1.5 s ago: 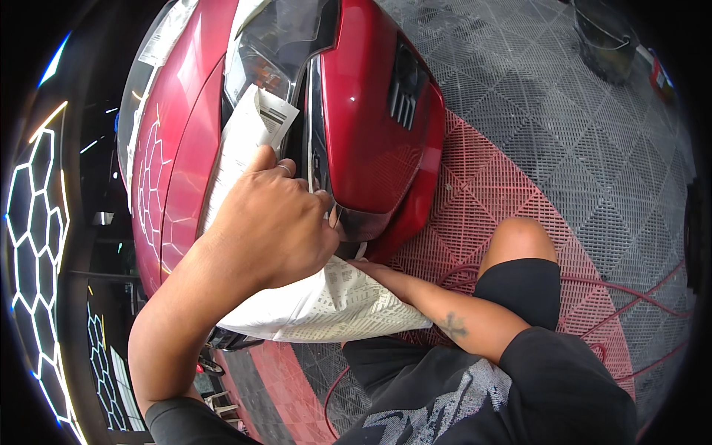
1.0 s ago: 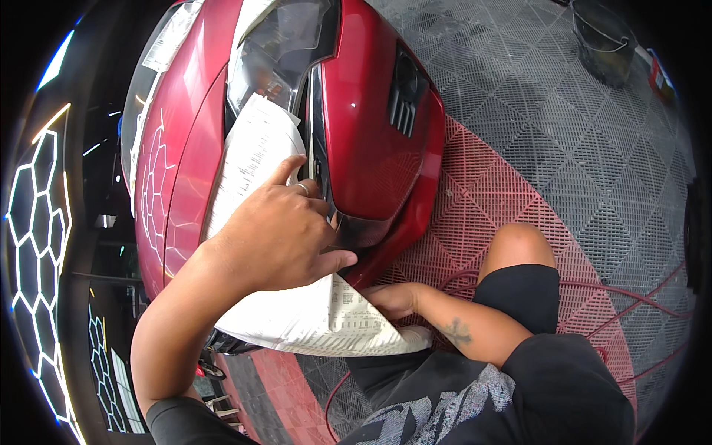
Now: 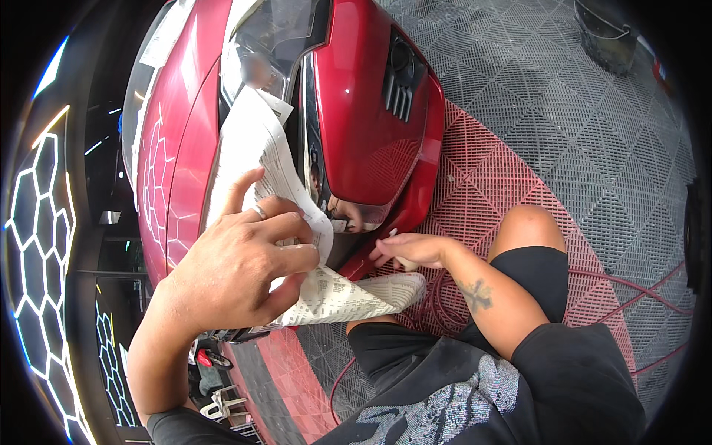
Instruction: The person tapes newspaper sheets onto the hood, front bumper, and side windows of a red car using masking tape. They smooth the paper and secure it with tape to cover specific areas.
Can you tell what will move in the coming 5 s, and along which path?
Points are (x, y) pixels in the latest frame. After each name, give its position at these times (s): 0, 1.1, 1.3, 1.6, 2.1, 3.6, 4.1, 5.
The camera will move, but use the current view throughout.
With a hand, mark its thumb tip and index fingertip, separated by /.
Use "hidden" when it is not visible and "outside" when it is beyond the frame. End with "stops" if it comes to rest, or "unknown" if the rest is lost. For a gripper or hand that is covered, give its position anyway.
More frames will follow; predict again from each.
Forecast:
newspaper sheet: (273, 195) (301, 271) (296, 261) (295, 262) (293, 254) (283, 229) (285, 225) (297, 224)
masking tape roll: (403, 258) (451, 240) (457, 237) (411, 210) (419, 204) (418, 201) (426, 202) (449, 201)
left hand: (289, 278)/(294, 272) (337, 229)/(325, 218) (350, 219)/(342, 210) (343, 214)/(334, 209) (327, 209)/(322, 206) (354, 247)/(349, 208) (345, 233)/(343, 204) (369, 207)/(336, 170)
right hand: (377, 256)/(374, 259) (436, 233)/(427, 231) (428, 228)/(425, 228) (372, 240)/(379, 222) (382, 219)/(387, 217) (372, 218)/(394, 214) (377, 214)/(402, 211) (392, 203)/(425, 194)

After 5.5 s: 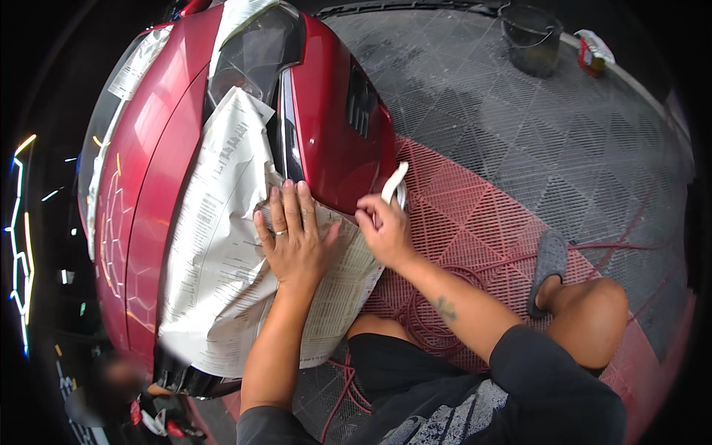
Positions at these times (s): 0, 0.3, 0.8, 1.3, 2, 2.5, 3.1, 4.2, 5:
masking tape roll: (395, 192) (383, 221) (400, 196) (354, 223) (361, 219) (400, 186) (366, 234) hidden hidden
left hand: (334, 223)/(299, 185) (327, 232)/(322, 213) (326, 242)/(326, 216) (322, 233)/(314, 205) (323, 225)/(319, 225) (329, 232)/(324, 203) (318, 234)/(312, 216) (319, 231)/(305, 207) (307, 237)/(307, 208)
right hand: (360, 213)/(361, 198) (346, 247)/(334, 221) (378, 211)/(384, 184) (355, 260)/(335, 212) (355, 235)/(347, 188) (381, 180)/(385, 183) (344, 233)/(347, 238) (321, 208)/(327, 213) (320, 207)/(335, 207)

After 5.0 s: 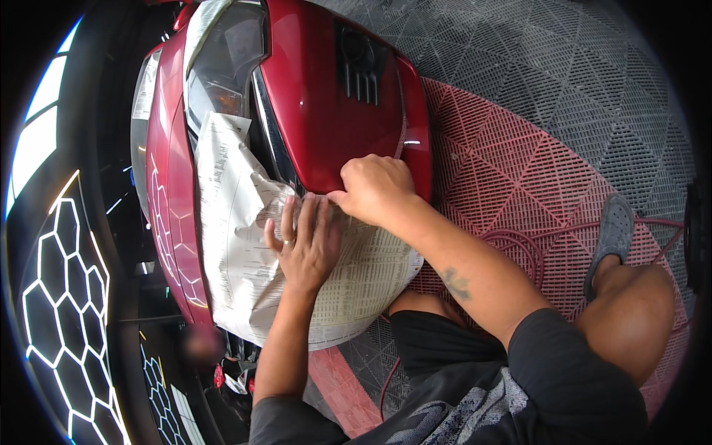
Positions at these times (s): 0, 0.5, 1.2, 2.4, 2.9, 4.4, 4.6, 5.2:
newspaper sheet: (273, 247) (275, 246) (289, 245) (293, 249) (295, 249) (298, 244) stops
masking tape roll: hidden (369, 197) (391, 201) (381, 199) (383, 196) (401, 195) (401, 196) (406, 198)
left hand: (330, 224)/(322, 199) (338, 213)/(329, 193) (339, 216)/(329, 197) (330, 220)/(320, 196) (339, 226)/(339, 199) (362, 224)/(360, 197) (370, 222)/(372, 195) (373, 225)/(375, 196)
right hand: (335, 195)/(354, 191) (353, 205)/(353, 183) (374, 210)/(362, 201) (380, 206)/(361, 199) (376, 206)/(363, 198) (408, 202)/(384, 197) (407, 203)/(382, 197) (405, 208)/(387, 198)

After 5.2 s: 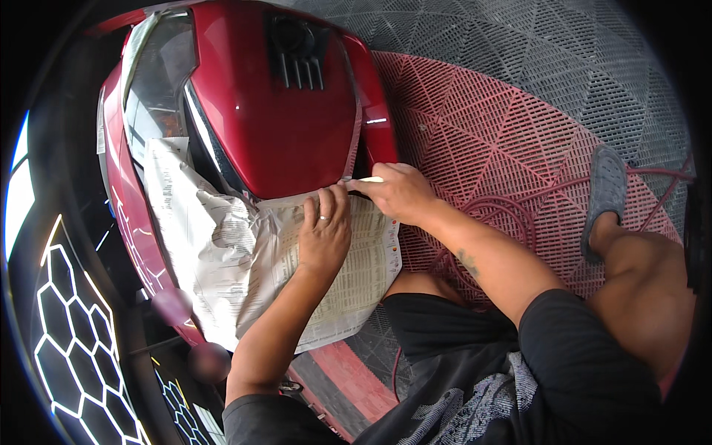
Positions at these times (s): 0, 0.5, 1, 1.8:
newspaper sheet: (267, 250) (264, 244) (270, 231) (227, 256)
masking tape roll: (373, 181) (420, 159) (399, 177) (353, 176)
left hand: (342, 216)/(338, 185) (356, 224)/(350, 193) (387, 261)/(370, 251) (251, 175)/(215, 154)
right hand: (373, 191)/(352, 185) (408, 175)/(410, 164) (368, 205)/(369, 194) (309, 222)/(289, 195)

